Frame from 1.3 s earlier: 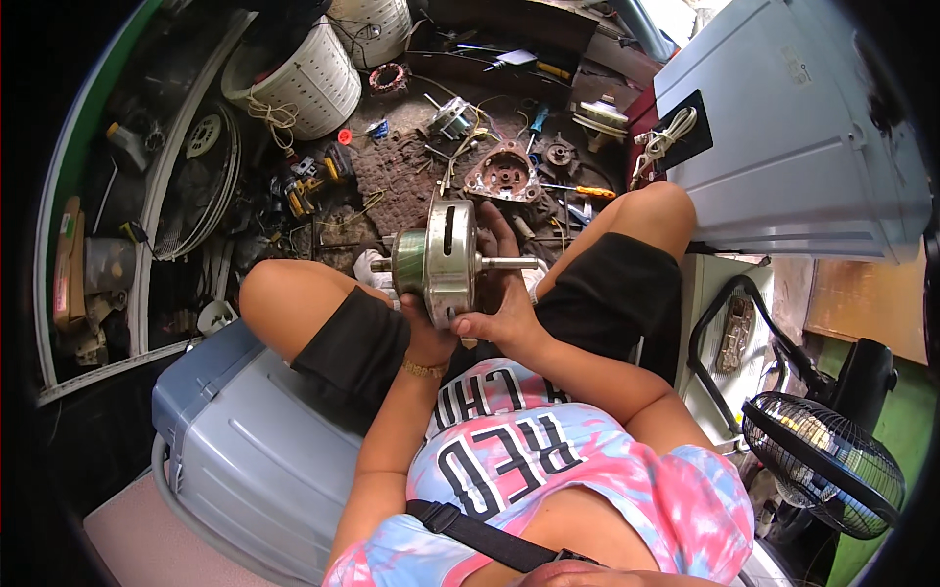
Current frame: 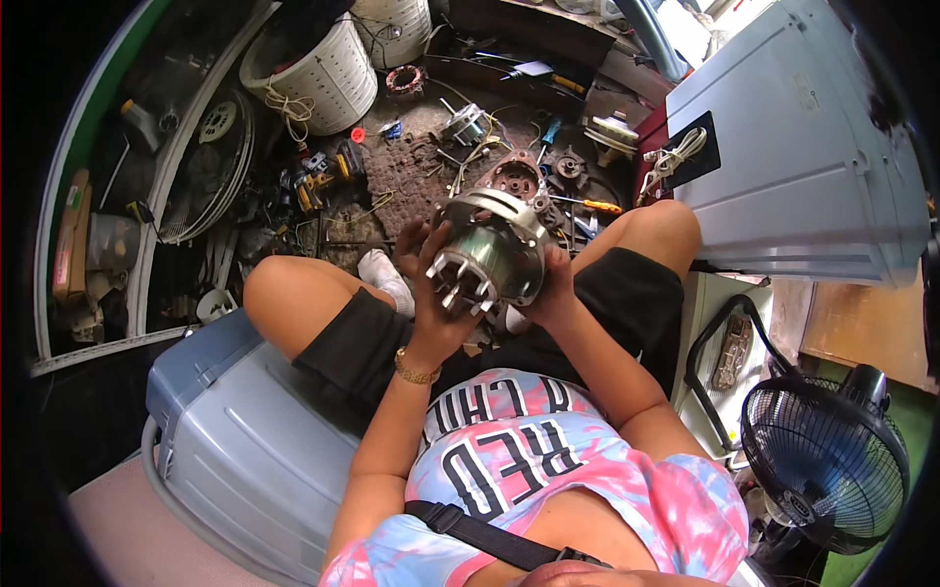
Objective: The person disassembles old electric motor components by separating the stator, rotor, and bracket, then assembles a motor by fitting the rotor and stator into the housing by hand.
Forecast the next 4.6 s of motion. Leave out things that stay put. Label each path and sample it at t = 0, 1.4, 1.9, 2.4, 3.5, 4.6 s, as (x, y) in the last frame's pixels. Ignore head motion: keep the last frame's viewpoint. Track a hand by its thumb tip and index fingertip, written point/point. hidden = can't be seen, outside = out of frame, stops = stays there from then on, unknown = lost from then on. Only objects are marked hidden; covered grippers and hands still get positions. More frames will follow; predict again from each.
metal motor rotor with shaft and end housing: (489, 249) (388, 237) (394, 249) (389, 243) (226, 144) (235, 107)
left hand: (489, 308)/(441, 234) (364, 273)/(405, 206) (374, 282)/(412, 218) (371, 272)/(405, 213) (213, 161)/(245, 133) (212, 119)/(257, 96)
right hand: (558, 248)/(493, 223) (472, 247)/(449, 216) (459, 288)/(432, 258) (444, 279)/(428, 250) (465, 33)/(465, 32) (440, 38)/(440, 37)

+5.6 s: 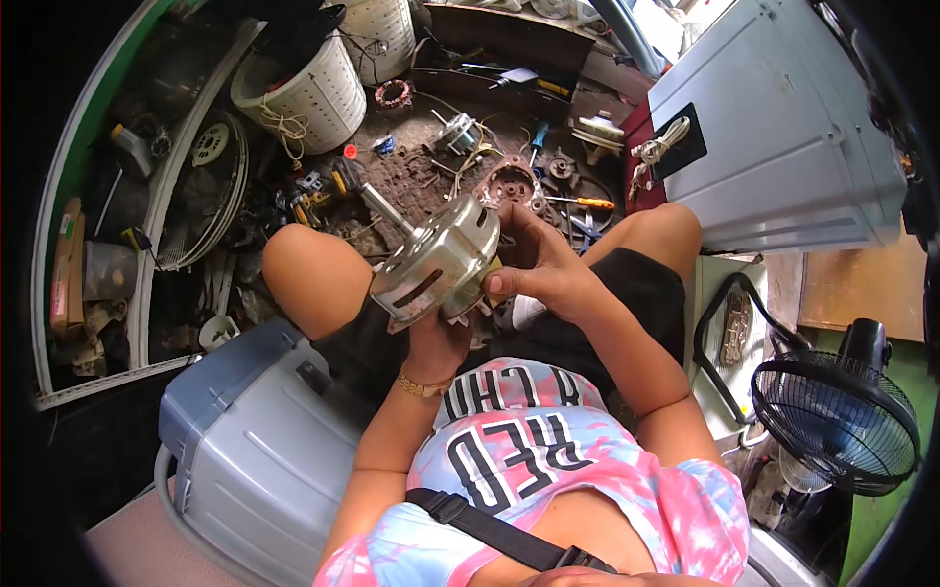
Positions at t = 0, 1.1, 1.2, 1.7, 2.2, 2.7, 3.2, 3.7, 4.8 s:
metal motor rotor with shaft and end housing: (439, 267) (410, 258) (415, 262) (412, 262) (409, 255) (418, 259) (417, 257) (419, 253) (428, 245)
small yellowish piece of sandpaper: (491, 274) (447, 256) (447, 279) (459, 281) (441, 283) (454, 269) (458, 258) stops
left hand: (414, 279)/(455, 250) (394, 277)/(436, 245) (396, 277)/(438, 250) (401, 283)/(441, 243) (396, 275)/(436, 236) (403, 278)/(442, 242) (405, 273)/(445, 240) (407, 266)/(445, 235) (421, 256)/(452, 230)
right hand: (488, 282)/(491, 236) (449, 249)/(465, 237) (452, 258)/(469, 241) (452, 265)/(469, 239) (446, 260)/(467, 236) (456, 254)/(473, 229) (460, 253)/(477, 227) (459, 250)/(478, 225) (465, 239)/(484, 213)

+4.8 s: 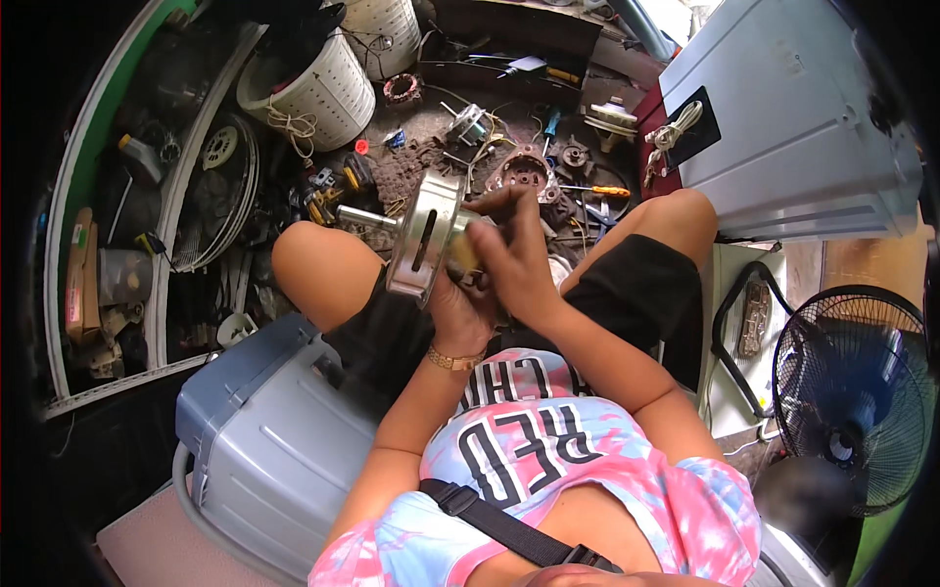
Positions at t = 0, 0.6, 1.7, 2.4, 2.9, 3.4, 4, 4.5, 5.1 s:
metal motor rotor with shaft and end housing: (435, 238) (438, 235) (410, 240) (434, 242) (427, 248) (429, 260) (430, 248) (424, 249) (408, 248)
small yellowish piece of sandpaper: (463, 252) (474, 239) (437, 261) (469, 248) (481, 243) (478, 243) (473, 239) hidden hidden
left hand: (427, 249)/(459, 222) (425, 257)/(456, 221) (391, 263)/(422, 221) (408, 249)/(443, 220) (389, 260)/(443, 219) (387, 286)/(430, 233) (413, 270)/(443, 229) (418, 270)/(439, 225) (411, 275)/(426, 213)
right hand: (471, 230)/(489, 203) (472, 220)/(478, 217) (446, 242)/(461, 216) (480, 274)/(485, 249) (491, 255)/(489, 245) (475, 252)/(465, 233) (477, 238)/(487, 230) (472, 246)/(485, 243) (444, 235)/(464, 229)

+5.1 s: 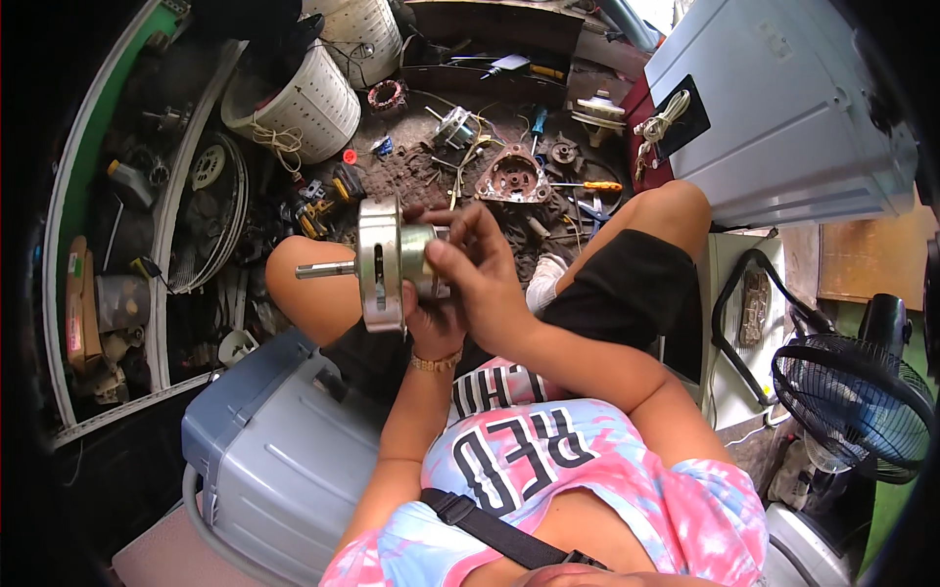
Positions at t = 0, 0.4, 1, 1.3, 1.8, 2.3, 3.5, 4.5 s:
metal motor rotor with shaft and end housing: (392, 264) (396, 261) (520, 262) (502, 314) (490, 346) (493, 353) (512, 368) (515, 364)
left hand: (398, 291)/(410, 225) (427, 275)/(411, 232) (408, 255)/(478, 231) (428, 319)/(485, 267) (461, 343)/(497, 304) (477, 355)/(505, 306) (509, 388)/(522, 316) (510, 389)/(527, 317)
right hand: (428, 249)/(448, 241) (431, 217)/(448, 218) (518, 211)/(533, 194) (494, 300)/(510, 284) (488, 331)/(501, 323) (509, 338)/(527, 327) (503, 357)/(522, 349) (516, 362)/(536, 354)

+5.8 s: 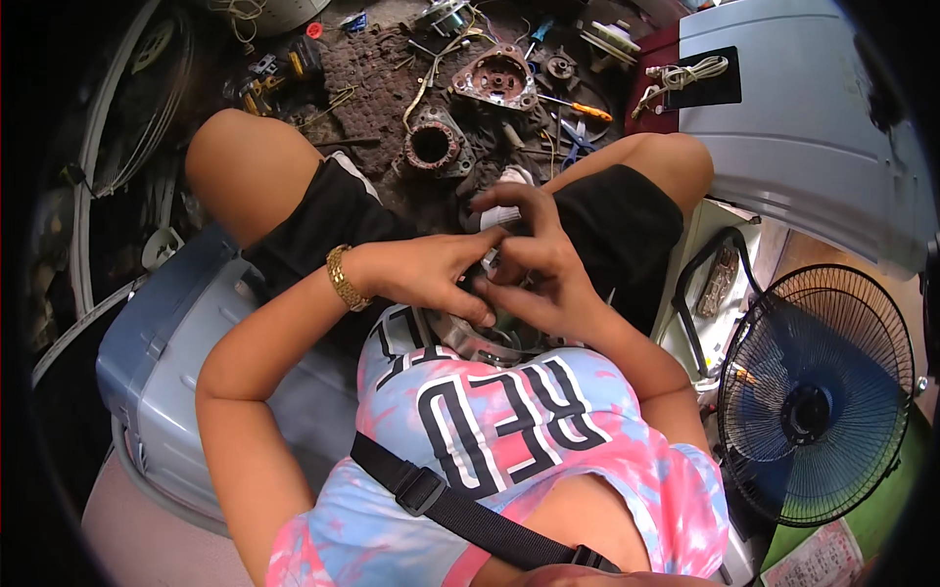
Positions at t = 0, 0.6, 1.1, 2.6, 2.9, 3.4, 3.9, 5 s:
left hand: (485, 330)/(507, 250) (479, 327)/(506, 253) (476, 310)/(512, 238) (491, 329)/(514, 252) (497, 331)/(524, 256) (490, 331)/(515, 242) (475, 314)/(517, 252) (485, 343)/(519, 257)
right hand: (493, 295)/(523, 289) (494, 299)/(519, 291) (530, 302)/(549, 283) (497, 290)/(533, 283) (496, 293)/(530, 283) (514, 301)/(554, 295) (560, 276)/(579, 265) (512, 316)/(543, 300)

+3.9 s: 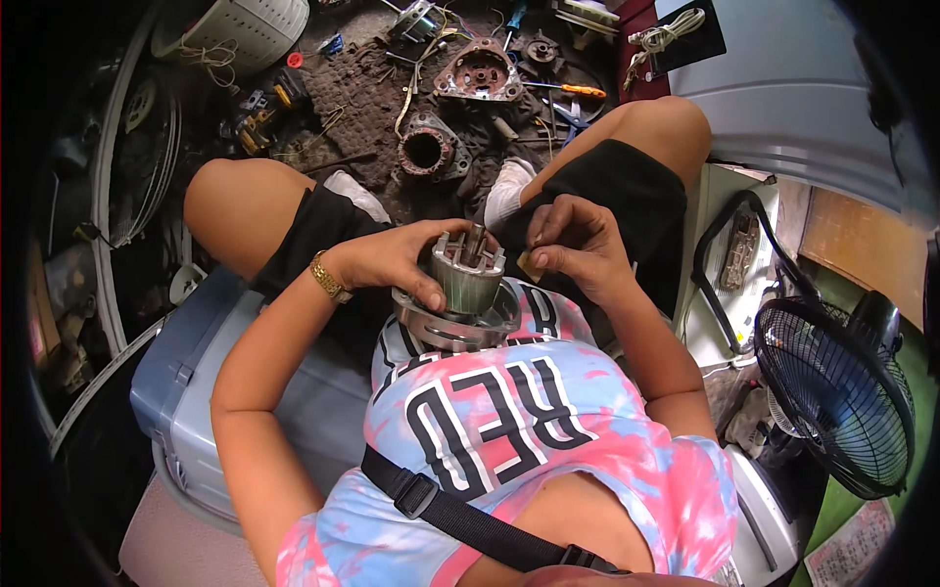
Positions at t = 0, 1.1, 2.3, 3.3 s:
left hand: (445, 318)/(495, 248) (461, 346)/(498, 253) (466, 327)/(490, 246) (474, 321)/(492, 258)
right hand: (531, 269)/(555, 254) (483, 316)/(513, 296) (474, 298)/(500, 279) (465, 270)/(497, 257)

